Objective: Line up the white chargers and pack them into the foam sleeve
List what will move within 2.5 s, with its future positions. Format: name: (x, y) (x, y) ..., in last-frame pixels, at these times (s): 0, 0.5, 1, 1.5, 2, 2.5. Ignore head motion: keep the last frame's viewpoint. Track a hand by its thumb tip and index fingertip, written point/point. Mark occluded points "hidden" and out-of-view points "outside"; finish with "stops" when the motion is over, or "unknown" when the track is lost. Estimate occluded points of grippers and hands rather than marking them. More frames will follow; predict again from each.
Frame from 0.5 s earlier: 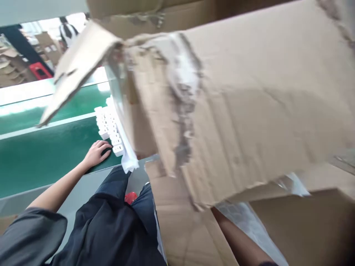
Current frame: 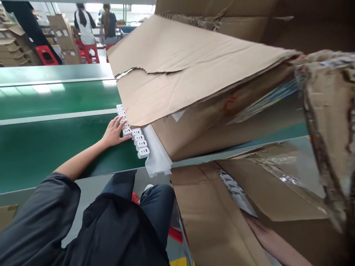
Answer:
second bunch of white chargers: (126, 129) (125, 134) (119, 140) (120, 149) (178, 213) (240, 209)
left hand: (130, 137)/(126, 122) (125, 139)/(126, 125) (119, 148)/(121, 129) (115, 135)/(128, 142) (176, 189)/(187, 196) (199, 203)/(212, 199)

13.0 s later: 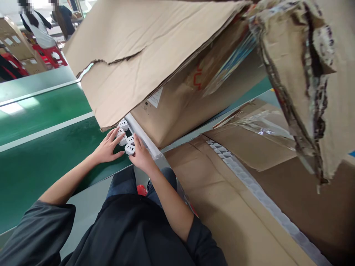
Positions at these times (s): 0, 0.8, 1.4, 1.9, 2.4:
fourth bunch of white chargers: (129, 144) (122, 146) (121, 146) (107, 141) (97, 139)
left hand: (124, 151)/(126, 133) (126, 156)/(125, 136) (124, 158)/(126, 134) (104, 140)/(111, 129) (84, 131)/(107, 132)
right hand: (132, 154)/(132, 133) (126, 156)/(123, 136) (125, 157)/(123, 136) (111, 153)/(110, 131) (108, 146)/(94, 146)

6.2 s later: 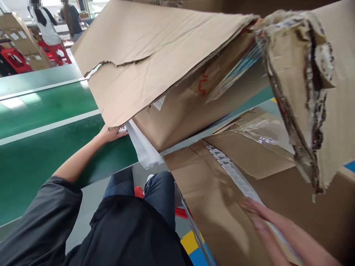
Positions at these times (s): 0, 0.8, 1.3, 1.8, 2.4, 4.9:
fifth bunch of white chargers: (123, 129) hidden hidden (116, 130) (96, 138) hidden
left hand: (127, 133)/(124, 118) (122, 137)/(122, 116) (121, 138)/(124, 116) (118, 137)/(121, 120) (89, 133)/(110, 134) unknown
right hand: (233, 223)/(232, 198) (149, 183)/(138, 175) (135, 167)/(127, 162) (131, 158)/(122, 151) (111, 145)/(93, 147) (219, 176)/(212, 173)

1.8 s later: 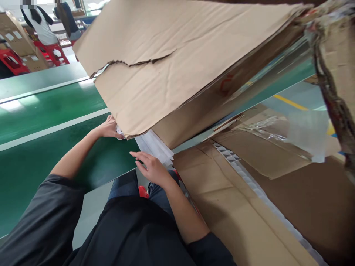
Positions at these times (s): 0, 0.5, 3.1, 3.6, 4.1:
fifth bunch of white chargers: (120, 132) (102, 141) hidden hidden hidden
small bunch of white chargers: hidden (112, 110) hidden (121, 111) (124, 126)
left hand: (122, 138)/(125, 121) (93, 136)/(114, 136) unknown
right hand: (138, 161)/(128, 153) (117, 148)/(98, 151) (225, 175)/(218, 172) (262, 193)/(253, 187) (302, 245)/(296, 220)

